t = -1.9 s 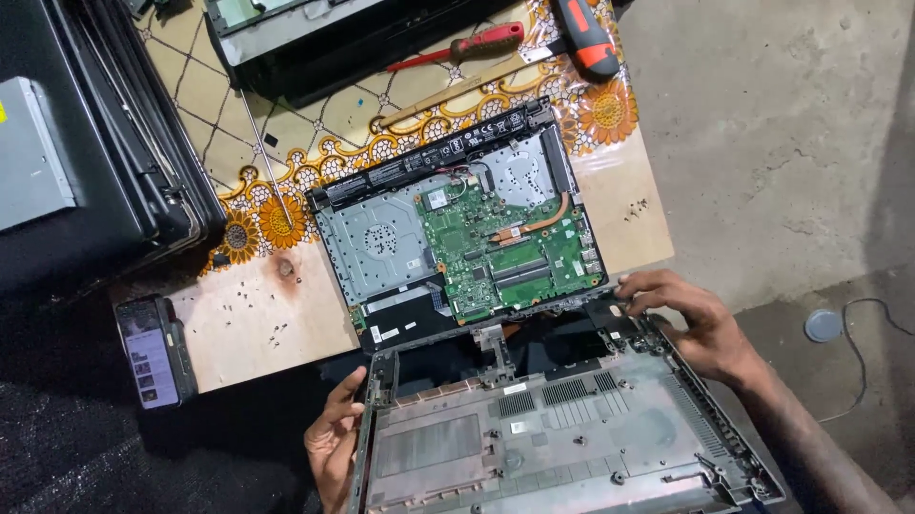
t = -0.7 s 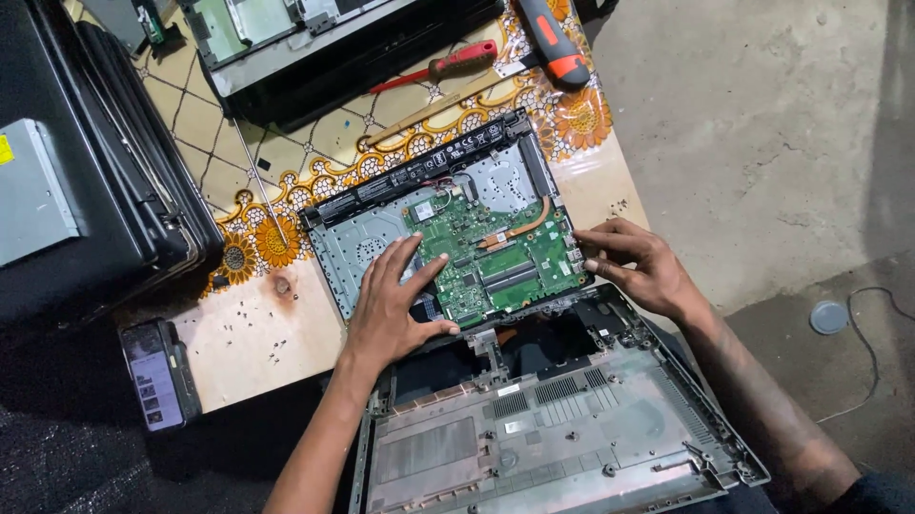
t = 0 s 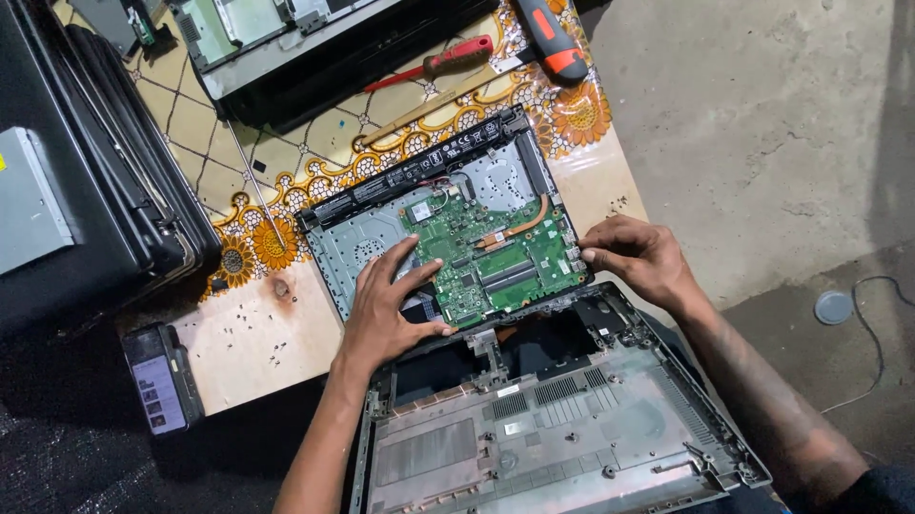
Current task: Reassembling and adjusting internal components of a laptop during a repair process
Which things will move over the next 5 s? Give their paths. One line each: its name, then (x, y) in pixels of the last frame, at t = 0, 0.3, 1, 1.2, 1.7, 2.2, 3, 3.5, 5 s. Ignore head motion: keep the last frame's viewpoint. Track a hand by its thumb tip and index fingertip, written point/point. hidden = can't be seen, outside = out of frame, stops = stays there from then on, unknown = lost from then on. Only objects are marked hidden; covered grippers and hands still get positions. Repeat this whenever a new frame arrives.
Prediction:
left hand: (456, 334)/(442, 261) (456, 333)/(436, 257) (452, 327)/(433, 257) (451, 327)/(430, 256) (451, 326)/(431, 257) (451, 319)/(431, 255) (454, 321)/(433, 255) (453, 320)/(431, 252) (448, 307)/(429, 253)
right hand: (581, 256)/(576, 239) (580, 262)/(579, 249) (582, 267)/(580, 256) (582, 266)/(579, 255) (583, 268)/(582, 258) (581, 277)/(580, 248) stops

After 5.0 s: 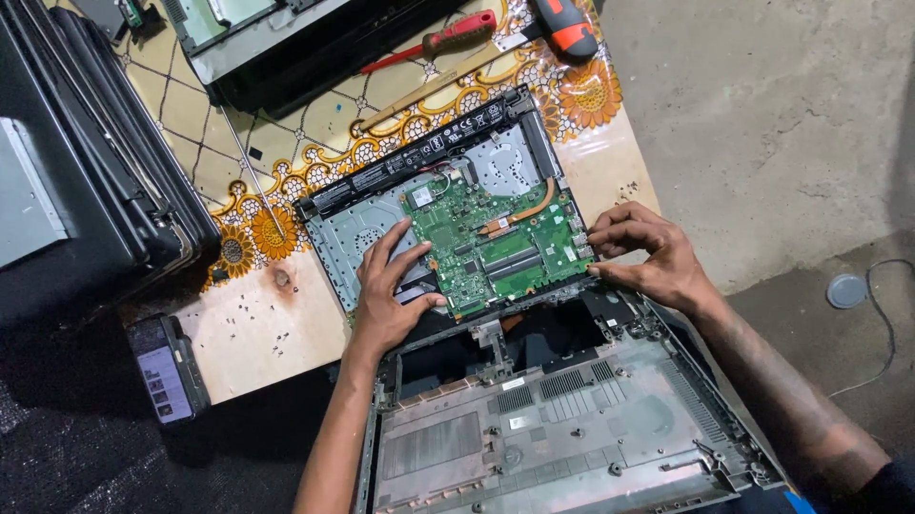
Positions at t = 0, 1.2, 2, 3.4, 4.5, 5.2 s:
grey laptop bottom cover: (553, 420) (553, 420) (553, 420) (531, 404) (553, 428) (550, 430)
left hand: (451, 299)/(431, 244) (443, 300)/(433, 241) (453, 308)/(438, 246) (508, 297)/(514, 239) (512, 310)/(494, 308) (498, 313)/(493, 312)
right hand: (587, 270)/(587, 237) (587, 267)/(587, 244) (588, 269)/(588, 233) (608, 270)/(605, 264) (620, 350)/(602, 338) (626, 352)/(596, 339)

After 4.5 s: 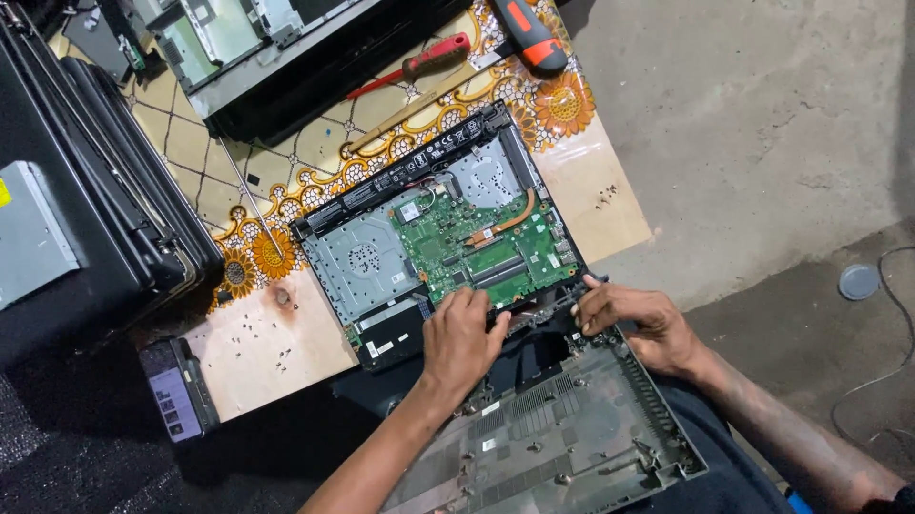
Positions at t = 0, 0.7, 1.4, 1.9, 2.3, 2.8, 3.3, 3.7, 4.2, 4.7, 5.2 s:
grey laptop bottom cover: (543, 428) (540, 431) (395, 430) (125, 11) outside outside (278, 66) stops
green laptop motherboard: (482, 250) (482, 250) (482, 250) (482, 250) (482, 250) (482, 250) (482, 250) (482, 239) stops
left hand: (502, 316)/(484, 315) (489, 319)/(484, 319) (87, 413)/(105, 370) (372, 388)/(375, 374) (409, 375)/(414, 366) (431, 350)/(434, 344) (504, 334)/(437, 282) (480, 325)/(427, 287) (478, 326)/(434, 298) stops
right hand: (599, 348)/(585, 338) (605, 349)/(579, 339) (503, 281)/(496, 259) outside outside outside (588, 230)/(584, 192) (571, 278)/(565, 224) (571, 273)/(569, 231) (562, 286)/(571, 243) (566, 266)/(570, 235)

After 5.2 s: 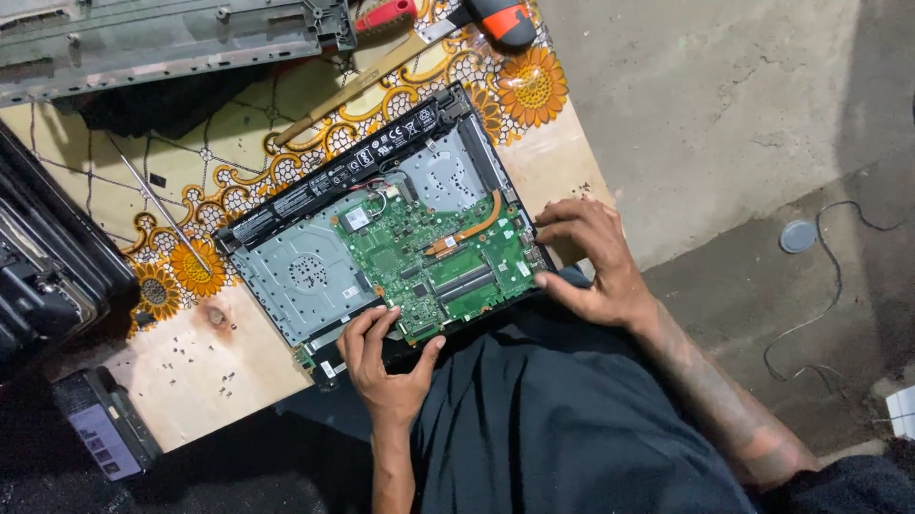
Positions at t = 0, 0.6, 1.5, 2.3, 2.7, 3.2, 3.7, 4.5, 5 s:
green laptop motherboard: (440, 260) (436, 269) (433, 276) (430, 275) (430, 276) (438, 275) (442, 278) stops
left hand: (438, 336)/(399, 310) (435, 329)/(379, 302) (433, 333)/(384, 304) stops
right hand: (535, 277)/(538, 242) (504, 207)/(507, 190) (502, 203)/(509, 187) (502, 206)/(508, 188) (500, 202)/(508, 189) (505, 207)/(507, 187) (507, 205)/(509, 188) stops

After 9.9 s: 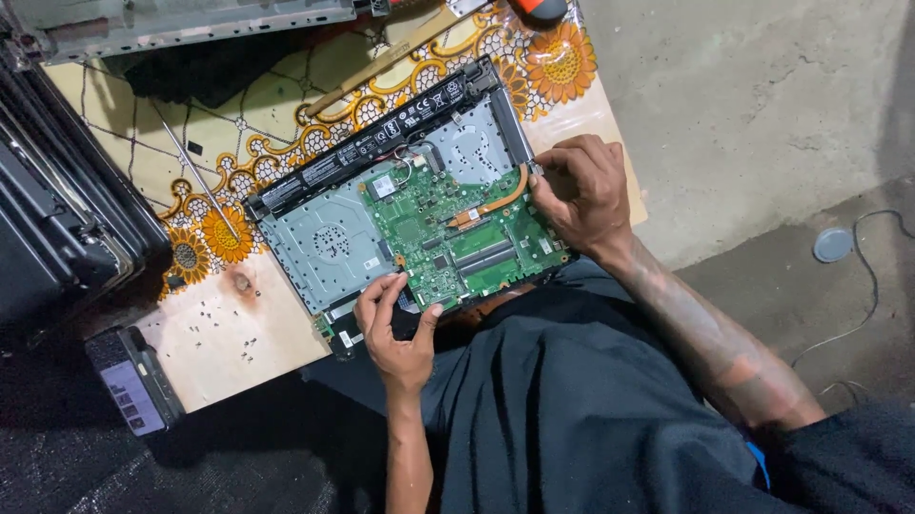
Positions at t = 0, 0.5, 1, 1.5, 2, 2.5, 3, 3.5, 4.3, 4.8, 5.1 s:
left hand: (442, 302)/(406, 275) (447, 306)/(411, 276) (445, 303)/(408, 273) (447, 303)/(409, 272) (447, 303)/(409, 271) (446, 299)/(408, 271) (451, 299)/(408, 270) (457, 295)/(411, 265) (485, 251)/(456, 208) (524, 304)/(459, 211) (515, 303)/(460, 216)
right hand: (531, 173)/(540, 163) (535, 173)/(543, 166) (533, 177)/(540, 167) (534, 177)/(541, 166) (537, 178)/(540, 166) (536, 191)/(536, 163) (555, 229)/(558, 182) (549, 222)/(549, 170) (525, 203)/(518, 159) (522, 210)/(526, 161) (524, 220)/(529, 167)

